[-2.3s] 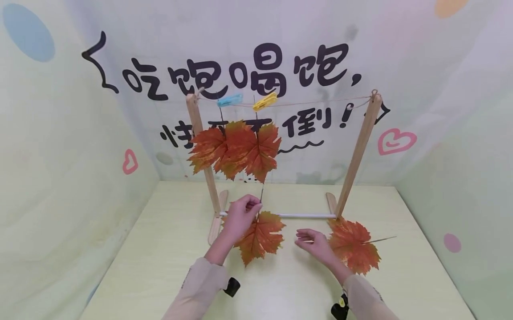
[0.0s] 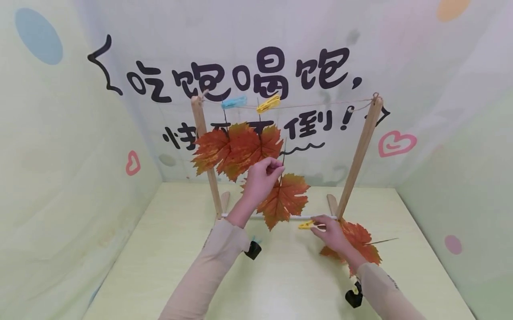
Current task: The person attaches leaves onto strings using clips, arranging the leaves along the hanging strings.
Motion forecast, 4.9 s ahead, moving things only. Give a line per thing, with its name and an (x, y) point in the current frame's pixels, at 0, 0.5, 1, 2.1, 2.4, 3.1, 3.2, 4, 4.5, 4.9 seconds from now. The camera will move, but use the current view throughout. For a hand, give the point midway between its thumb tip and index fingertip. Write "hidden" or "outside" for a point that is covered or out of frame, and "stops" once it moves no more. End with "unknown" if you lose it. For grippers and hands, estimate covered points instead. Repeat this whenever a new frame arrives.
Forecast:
orange maple leaf: (281, 197) (292, 170) (296, 159) (298, 156) (299, 154) (298, 153) stops
yellow clothespin: (308, 226) (339, 178) (345, 141) (309, 104) (306, 102) (302, 102) stops
left hand: (275, 167) (280, 136) (283, 124) stops
right hand: (302, 222) (336, 179) (344, 142) (308, 101) (305, 98) (300, 98) stops

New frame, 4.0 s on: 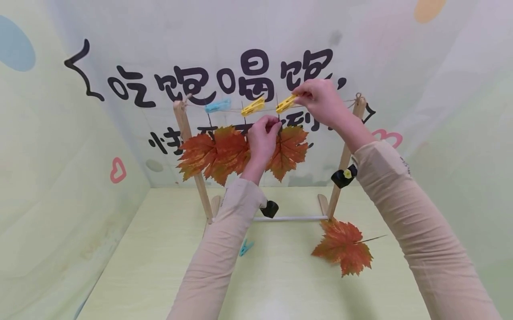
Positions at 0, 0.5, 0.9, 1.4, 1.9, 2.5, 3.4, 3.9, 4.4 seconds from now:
left hand: (271, 122) (271, 122) (271, 123) (268, 129) (279, 180) (298, 233) (304, 247) stops
right hand: (285, 99) (282, 99) (281, 99) (292, 102) (312, 136) (333, 187) (332, 239) (336, 246) (334, 246)

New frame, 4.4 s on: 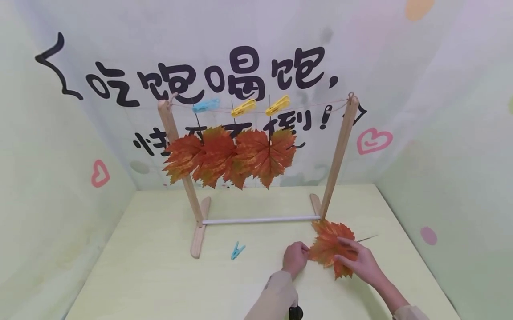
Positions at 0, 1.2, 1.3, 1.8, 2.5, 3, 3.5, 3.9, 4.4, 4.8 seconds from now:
orange maple leaf: (334, 247) (284, 265) (279, 267) (262, 273) (260, 271) (259, 269) (258, 264) (259, 254) (236, 247) (216, 249)
left hand: (298, 251) (245, 263) (240, 265) (223, 269) (285, 266) (284, 265) (278, 242) (269, 220) (242, 204) (222, 206)
right hand: (326, 247) (315, 244) (315, 244) (313, 244) (315, 244) (315, 243) (315, 236) (306, 232) (275, 236) (247, 249)

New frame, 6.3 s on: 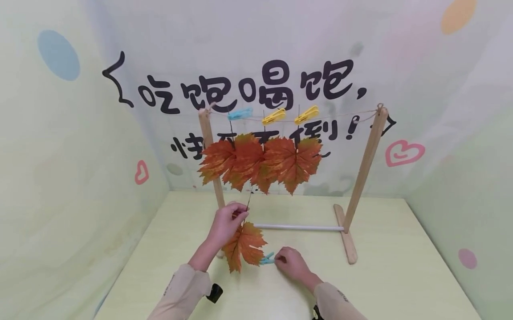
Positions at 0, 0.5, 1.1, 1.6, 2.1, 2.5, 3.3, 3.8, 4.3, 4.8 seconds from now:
orange maple leaf: (244, 244) (250, 243) (254, 243) (261, 239) (294, 217) (318, 194) (333, 170) (336, 165) (337, 163) (334, 159)
blue clothespin: (267, 260) (285, 263) (285, 263) (295, 259) (330, 227) (356, 200) (371, 133) (357, 112) (350, 110) (345, 112)
left hand: (241, 211) (247, 209) (248, 209) (256, 208) (291, 188) (312, 161) (324, 133) (327, 130) stops
right hand: (267, 259) (285, 264) (279, 259) (289, 257) (324, 225) (350, 197) (370, 132) (357, 110) (348, 105) (342, 107)

